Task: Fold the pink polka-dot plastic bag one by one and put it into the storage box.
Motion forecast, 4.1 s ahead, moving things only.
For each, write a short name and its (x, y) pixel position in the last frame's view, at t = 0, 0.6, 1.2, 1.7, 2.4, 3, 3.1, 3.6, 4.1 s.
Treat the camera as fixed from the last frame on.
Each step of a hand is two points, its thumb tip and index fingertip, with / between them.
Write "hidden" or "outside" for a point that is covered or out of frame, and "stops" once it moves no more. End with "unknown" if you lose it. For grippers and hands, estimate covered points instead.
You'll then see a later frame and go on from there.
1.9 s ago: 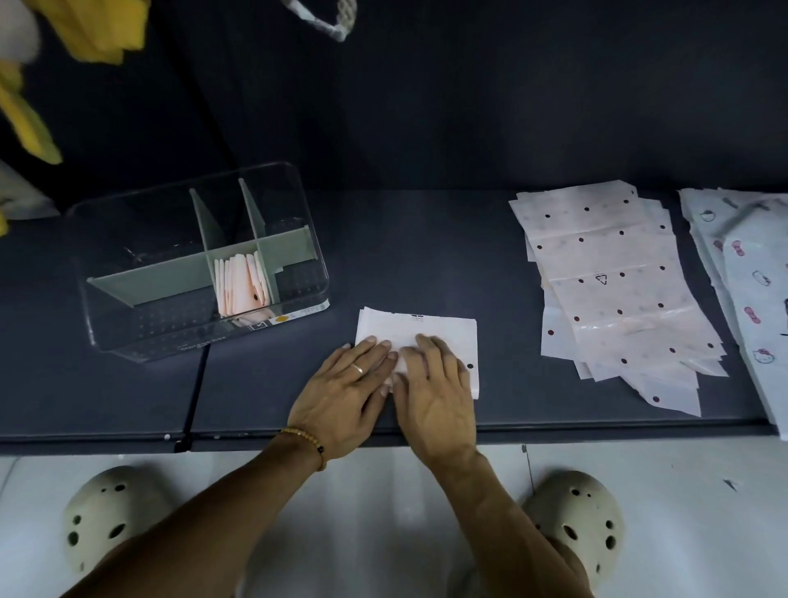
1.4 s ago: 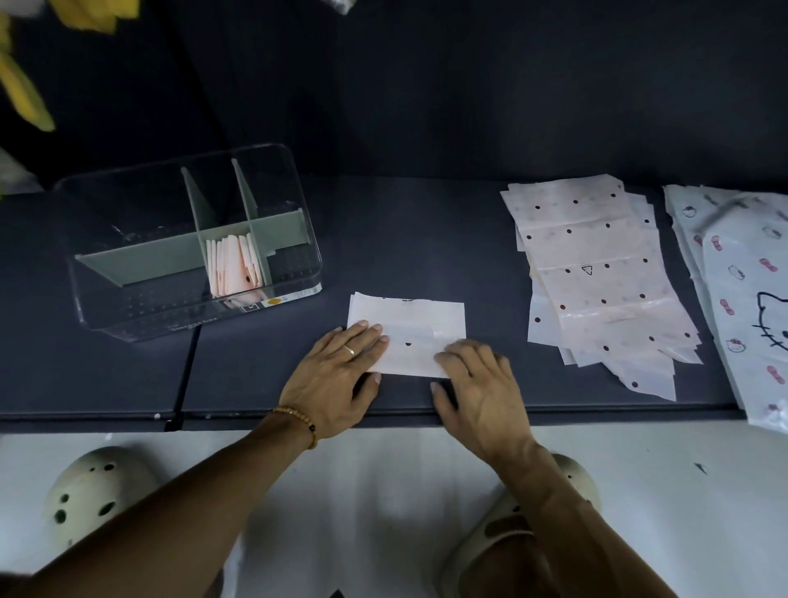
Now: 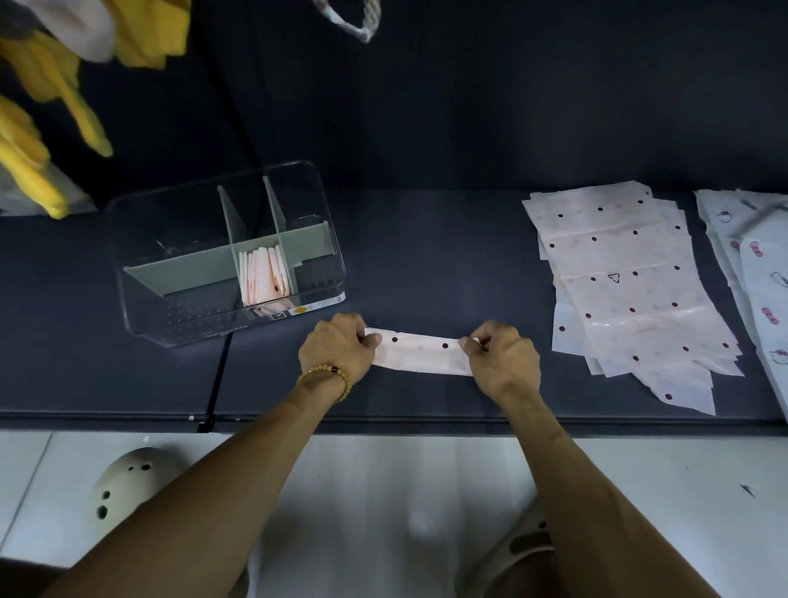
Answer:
pink polka-dot plastic bag: (417, 353) (413, 352) (424, 360) (410, 368) (409, 371) (402, 371) (402, 369) (418, 382) (399, 372)
left hand: (376, 331)/(365, 336) (379, 354)/(397, 326) (374, 381)/(386, 352) (374, 419)/(384, 401) (400, 364)/(389, 373) (382, 392)/(379, 377) (383, 395)/(379, 383) (410, 368)/(427, 333) (340, 366)/(345, 338)
right hand: (466, 334)/(472, 346) (438, 355)/(440, 336) (449, 396)/(467, 354) (420, 418)/(414, 401) (423, 370)/(425, 382) (428, 360)/(429, 345) (425, 384)/(426, 364) (423, 399)/(423, 359) (422, 397)/(423, 358)

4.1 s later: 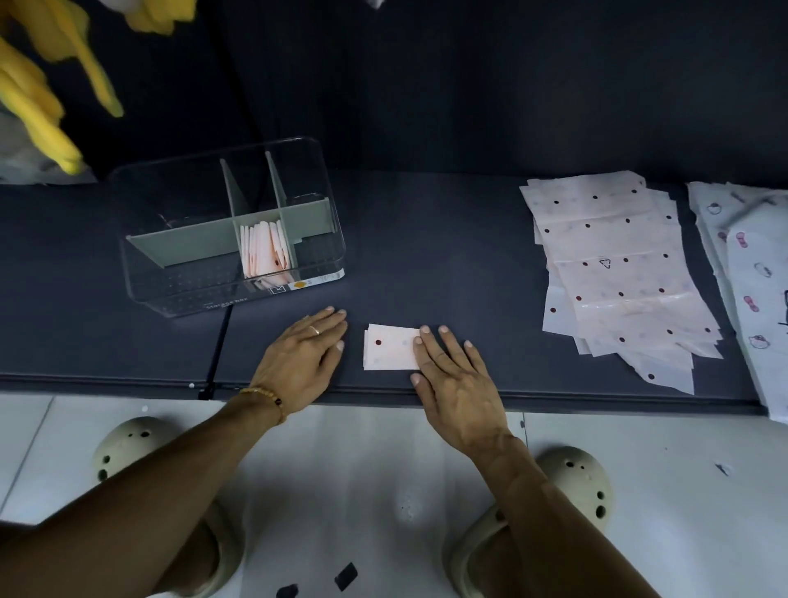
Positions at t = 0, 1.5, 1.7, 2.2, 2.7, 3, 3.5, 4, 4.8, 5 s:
pink polka-dot plastic bag: (394, 348) (305, 251) (277, 239) (260, 242) (268, 243) hidden hidden hidden hidden hidden
pink polka-dot plastic bag: (618, 260) (618, 260) (618, 260) (618, 260) (618, 260) (618, 260) (618, 260) (597, 269) (422, 299) (409, 306)
left hand: (337, 339)/(343, 313) (266, 260)/(247, 261) (247, 261)/(235, 251) (253, 269)/(251, 247) (247, 270)/(250, 253) (243, 263)/(246, 243) (464, 281)/(476, 273) (601, 333)/(601, 314) (422, 351)/(445, 352) (397, 362)/(412, 364)
right hand: (416, 371)/(418, 335) (322, 249)/(313, 253) (287, 244)/(289, 242) (269, 247)/(275, 246) (272, 249)/(274, 249) (292, 239)/(291, 244) (632, 298)/(639, 295) (646, 321)/(631, 324) (466, 408)/(474, 332) (468, 375)/(462, 337)

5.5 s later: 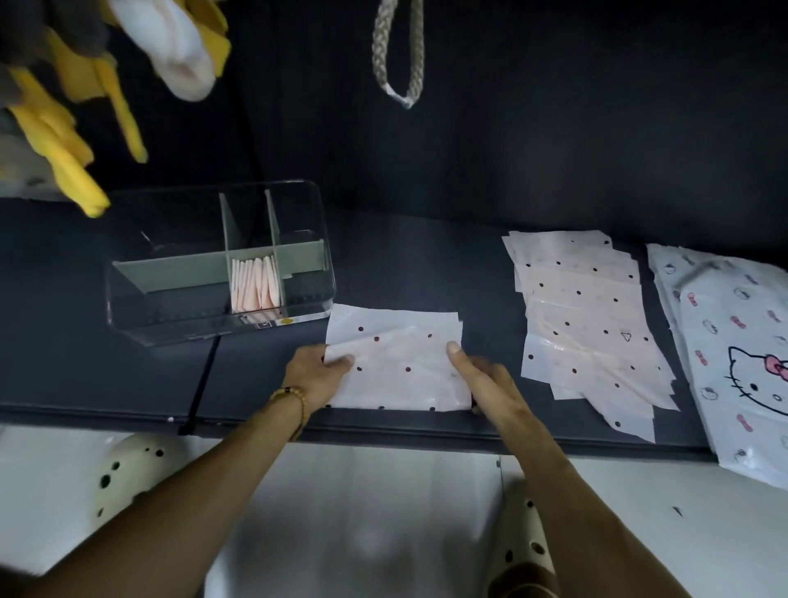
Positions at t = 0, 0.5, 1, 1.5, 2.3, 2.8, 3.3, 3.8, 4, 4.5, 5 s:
pink polka-dot plastic bag: (396, 360) (396, 365) (396, 367) (397, 358) (395, 359) (399, 375) (395, 375) (389, 378) (406, 377) (393, 381) (401, 369)
left hand: (351, 355)/(351, 357) (344, 356)/(332, 357) (375, 391)/(379, 354) (373, 393)/(375, 358) (385, 411)/(381, 365) (345, 363)/(331, 382) (339, 360)/(318, 364) (352, 387)/(363, 346) (348, 387)/(358, 346) (355, 410)/(349, 380) (375, 399)/(375, 400)
right hand: (446, 346)/(445, 373) (455, 367)/(466, 396) (453, 359)/(463, 381) (383, 397)/(391, 357) (447, 385)/(451, 390) (455, 372)/(471, 388) (452, 355)/(463, 364) (396, 372)/(399, 342) (364, 393)/(375, 351) (433, 398)/(434, 373) (397, 421)/(395, 415)

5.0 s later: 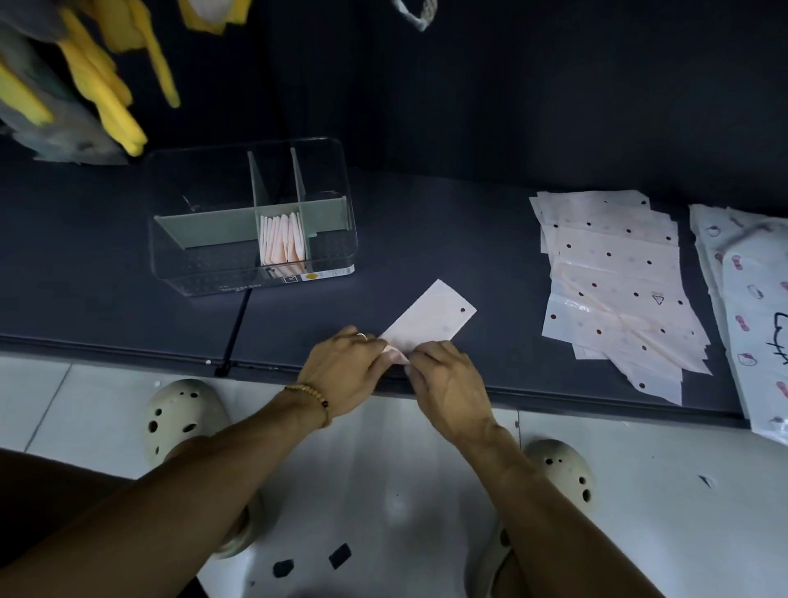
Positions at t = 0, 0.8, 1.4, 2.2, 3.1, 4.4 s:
pink polka-dot plastic bag: (421, 325) (419, 335) (438, 342) (434, 342) (319, 212) (269, 206)
left hand: (394, 348)/(394, 350) (404, 334)/(409, 306) (417, 349)/(426, 320) (416, 325)/(435, 287) (275, 272)/(267, 257) (443, 289)/(452, 280)
right hand: (415, 371)/(413, 366) (436, 339)/(437, 331) (449, 357)/(464, 328) (454, 358)/(466, 325) (328, 222)/(324, 222) (579, 295)/(582, 291)

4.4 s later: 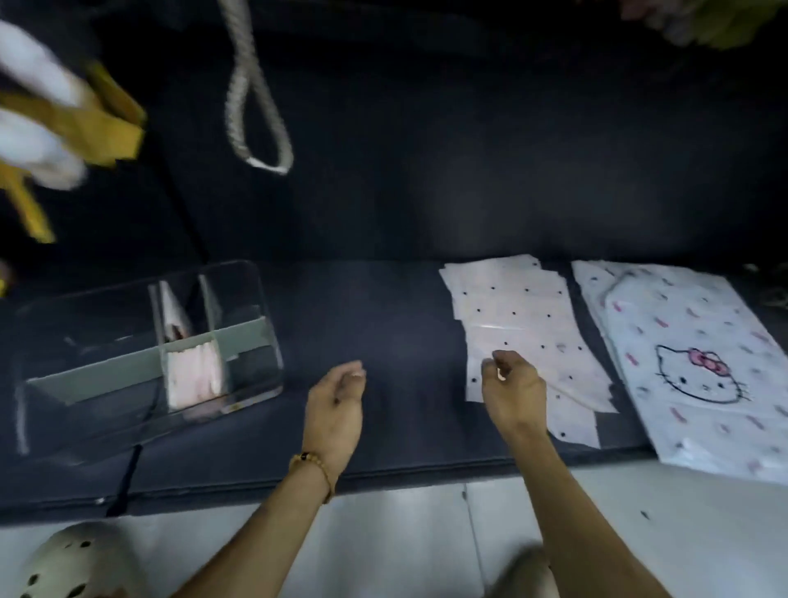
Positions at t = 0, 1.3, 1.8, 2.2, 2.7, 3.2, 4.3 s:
pink polka-dot plastic bag: (527, 335) (407, 380) (396, 405) (389, 408) (389, 411) (389, 412) (390, 417)
left hand: (362, 373)/(369, 364) (376, 408)/(379, 423) (355, 463)/(364, 405) (342, 402)/(336, 406) (322, 401)/(326, 407) (331, 417)/(317, 397) (343, 445)/(353, 412)
right hand: (489, 359)/(493, 353) (431, 462)/(423, 415) (430, 421)/(431, 421) (451, 419)/(458, 407) (457, 429)/(440, 407) (457, 429)/(442, 405) (445, 457)/(444, 419)

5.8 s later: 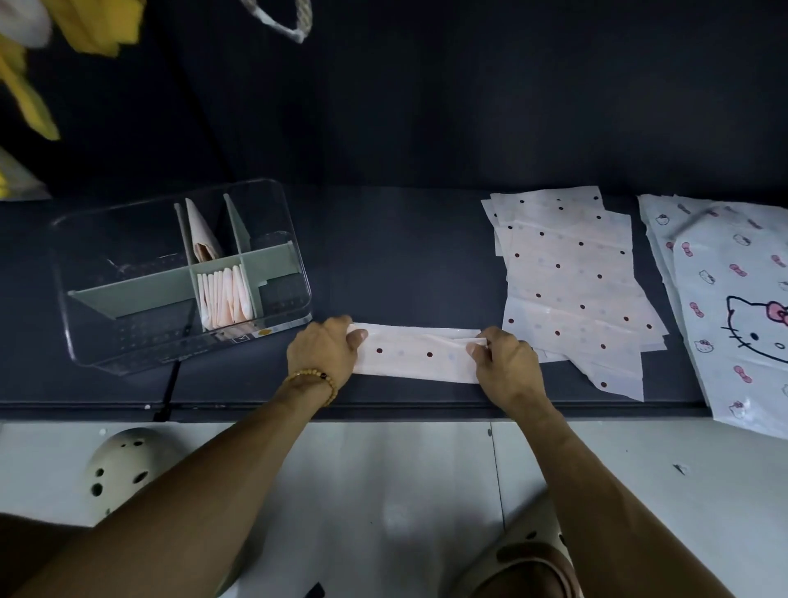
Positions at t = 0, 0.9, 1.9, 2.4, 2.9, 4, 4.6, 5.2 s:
pink polka-dot plastic bag: (416, 353) (398, 351) (397, 367) (389, 346) (390, 352) (430, 359) (409, 351) (414, 357)
left hand: (360, 325)/(344, 323) (371, 359)/(380, 324) (357, 425)/(367, 377) (386, 384)/(378, 386) (372, 354)/(366, 370) (423, 366)/(437, 333) (372, 332)/(377, 292) (407, 331)/(404, 332)
right hand: (474, 338)/(483, 340) (410, 355)/(408, 324) (428, 408)/(425, 375) (411, 364)/(415, 380) (414, 341)/(416, 354) (438, 370)/(447, 336) (436, 371)/(447, 339) (431, 357)/(450, 322)

